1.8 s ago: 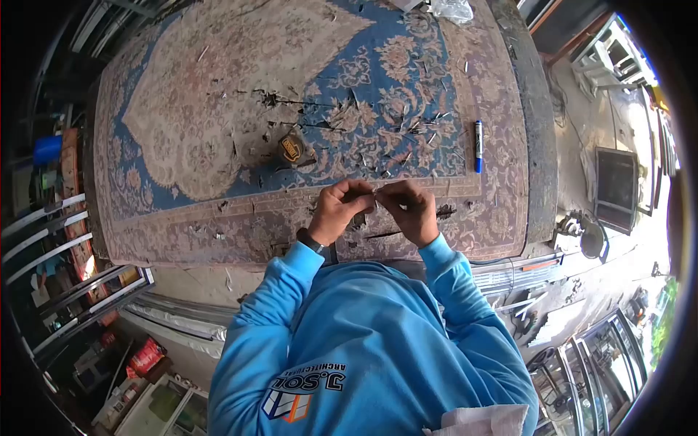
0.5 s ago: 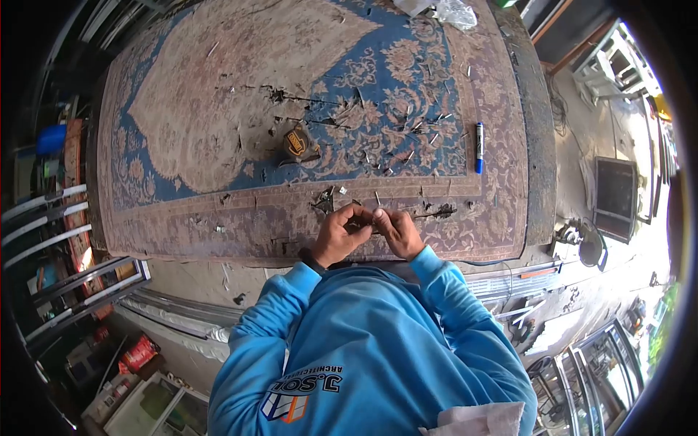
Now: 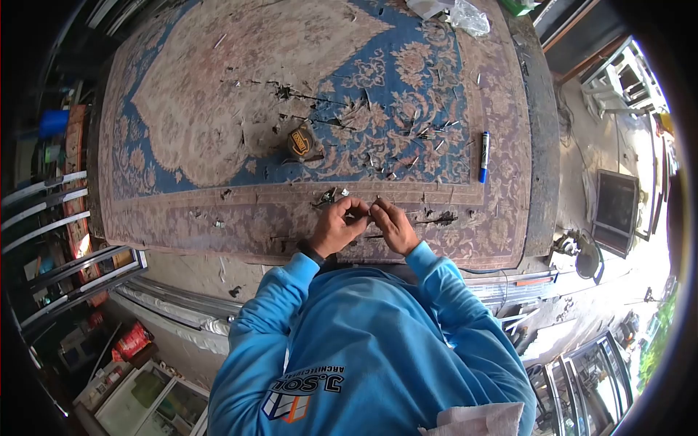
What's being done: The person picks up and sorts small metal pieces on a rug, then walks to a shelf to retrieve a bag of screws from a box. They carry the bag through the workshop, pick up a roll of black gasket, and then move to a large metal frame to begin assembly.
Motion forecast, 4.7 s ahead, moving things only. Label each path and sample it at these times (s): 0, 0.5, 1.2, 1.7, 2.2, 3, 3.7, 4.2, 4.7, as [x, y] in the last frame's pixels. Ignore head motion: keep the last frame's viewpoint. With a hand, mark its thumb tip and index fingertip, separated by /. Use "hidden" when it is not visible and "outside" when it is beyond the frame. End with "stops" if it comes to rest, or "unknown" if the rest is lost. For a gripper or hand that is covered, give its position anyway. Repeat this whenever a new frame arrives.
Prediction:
small metal bracket with rivet: [369, 214] [375, 165] hidden hidden hidden hidden hidden hidden hidden
small metal bracket with rivet: hidden hidden [379, 177] [389, 187] [384, 201] [342, 234] hidden hidden hidden
left hand: [367, 218]/[365, 210] [370, 167]/[367, 161] [372, 183]/[372, 179] [382, 192]/[383, 188] [377, 205]/[377, 200] [339, 237]/[334, 235] [308, 220]/[304, 214] [333, 193]/[331, 187] [329, 163]/[335, 169]
right hand: [377, 204]/[374, 217] [387, 171]/[390, 168] [387, 179]/[387, 181] [398, 179]/[391, 190] [392, 193]/[388, 202] [345, 227]/[348, 234] [330, 218]/[330, 206] [350, 197]/[339, 184] [414, 182]/[414, 182]

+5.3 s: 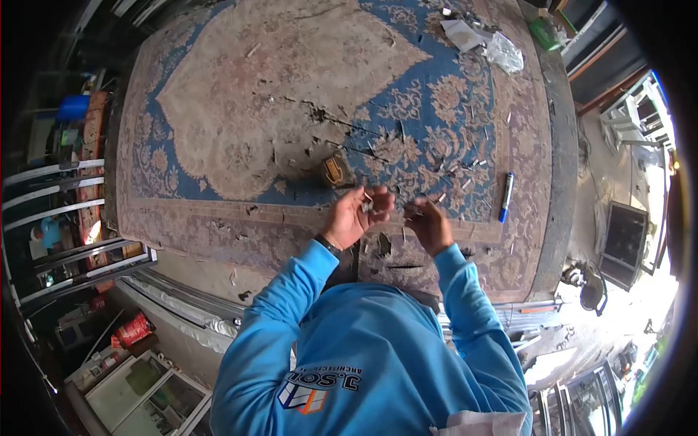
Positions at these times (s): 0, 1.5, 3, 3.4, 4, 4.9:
small metal bracket with rivet: hidden hidden [362, 239] [367, 281] [399, 309] [437, 289]
left hand: [360, 188]/[383, 190] [290, 163]/[287, 156] [352, 244]/[356, 241] [360, 288]/[361, 279] [395, 319]/[392, 315] [430, 296]/[429, 293]
right hand: [426, 201]/[417, 201] [367, 199]/[363, 197] [368, 246]/[370, 238] [374, 286]/[375, 279] [407, 309]/[407, 303] [442, 291]/[450, 286]

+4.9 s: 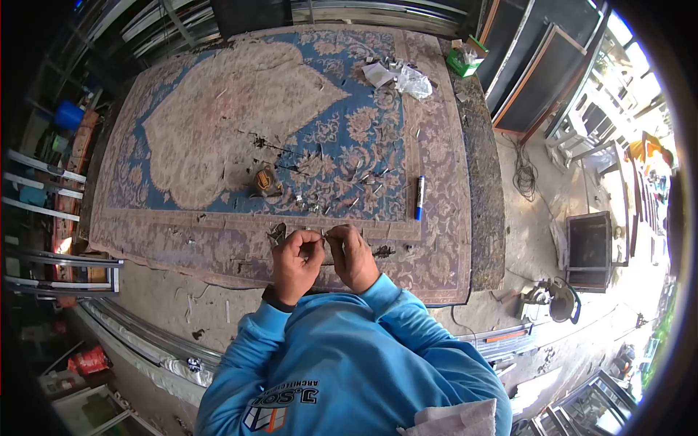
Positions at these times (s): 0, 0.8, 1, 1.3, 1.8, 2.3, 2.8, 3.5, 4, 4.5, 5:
small metal bracket with rivet: [324, 237] [332, 234] [335, 230] [340, 237] [315, 243] [255, 234] hidden hidden hidden hidden hidden
small metal bracket with rivet: hidden hidden hidden hidden hidden hidden hidden hidden [264, 292] [315, 357] [329, 385]
left hand: [320, 244]/[317, 239] [326, 239]/[324, 233] [330, 240]/[329, 234] [334, 242]/[333, 236] [312, 247]/[308, 242] [251, 240]/[248, 235] [176, 245]/[177, 236] [195, 223]/[196, 221] [256, 291]/[260, 285] [312, 348]/[312, 346] [323, 382]/[328, 382]
right hand: [331, 240]/[335, 232] [336, 234]/[341, 229] [342, 229]/[340, 236] [349, 234]/[345, 239] [326, 239]/[322, 254] [261, 229]/[258, 243] [208, 232]/[210, 223] [201, 225]/[205, 226] [261, 305]/[266, 301] [308, 371]/[312, 369] [329, 394]/[328, 384]

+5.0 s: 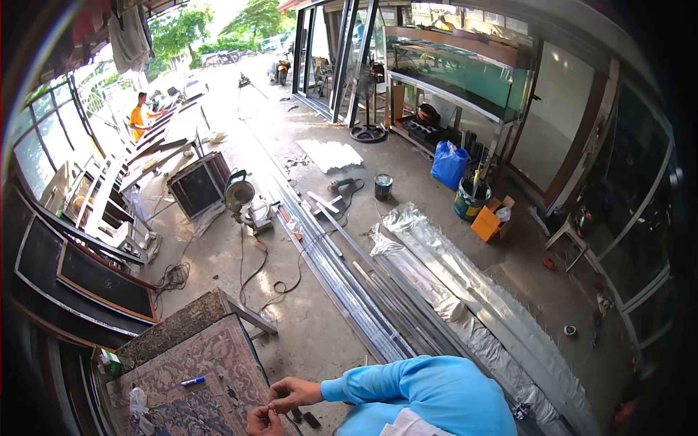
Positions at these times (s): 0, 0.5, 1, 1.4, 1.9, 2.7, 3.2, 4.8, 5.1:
small metal bracket with rivet: [269, 408] [278, 400] [278, 393] [277, 387] [274, 381] [275, 390] outside hidden hidden
left hand: [271, 412]/[269, 409] [278, 405]/[275, 403] [280, 397]/[276, 393] [277, 394]/[272, 391] [274, 390]/[270, 383] [273, 392]/[268, 394] outside unknown
right hand: [272, 405]/[274, 407] [278, 395]/[279, 401] [282, 388]/[282, 394] [279, 383]/[280, 390] [276, 377]/[276, 384] [276, 385]/[277, 389] outside unknown

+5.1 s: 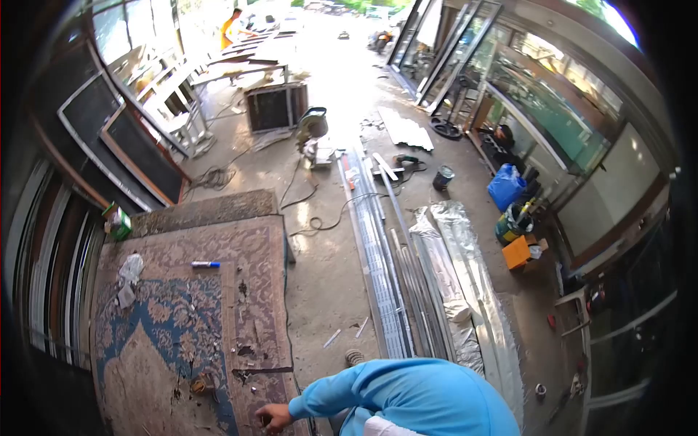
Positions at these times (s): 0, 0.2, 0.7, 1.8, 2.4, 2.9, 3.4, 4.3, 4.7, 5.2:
small metal bracket with rivet: hidden [283, 391] [359, 335] [367, 330] [374, 321] [355, 330] [297, 367] [227, 405] [236, 370] hidden

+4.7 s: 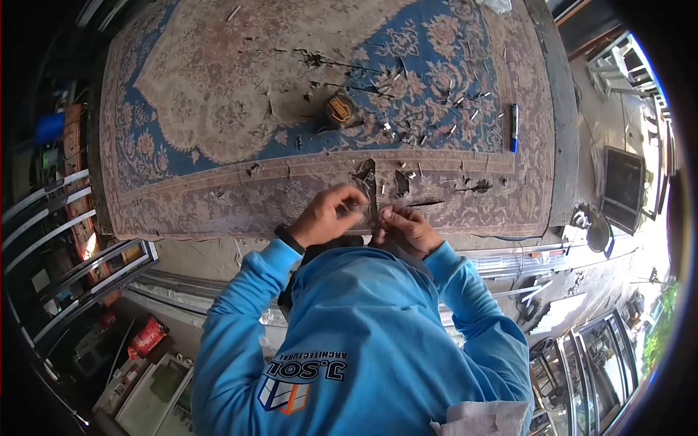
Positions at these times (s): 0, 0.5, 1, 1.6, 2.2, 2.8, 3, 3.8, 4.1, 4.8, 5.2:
left hand: [359, 210]/[361, 202] [354, 169]/[357, 169] [406, 166]/[408, 157] [385, 159]/[385, 155] [412, 145]/[410, 139] [342, 72]/[339, 71] [318, 61]/[313, 64] [345, 41]/[343, 43] [449, 53]/[450, 58] [442, 86]/[445, 91] [454, 100]/[450, 99]
right hand: [389, 211]/[382, 212] [413, 175]/[411, 164] [418, 160]/[406, 165] [428, 150]/[424, 148] [428, 145]/[427, 136] [467, 150]/[464, 163] [475, 155]/[466, 161] [499, 93]/[497, 89] [482, 102]/[481, 95] [468, 110]/[467, 101] [466, 116]/[465, 108]

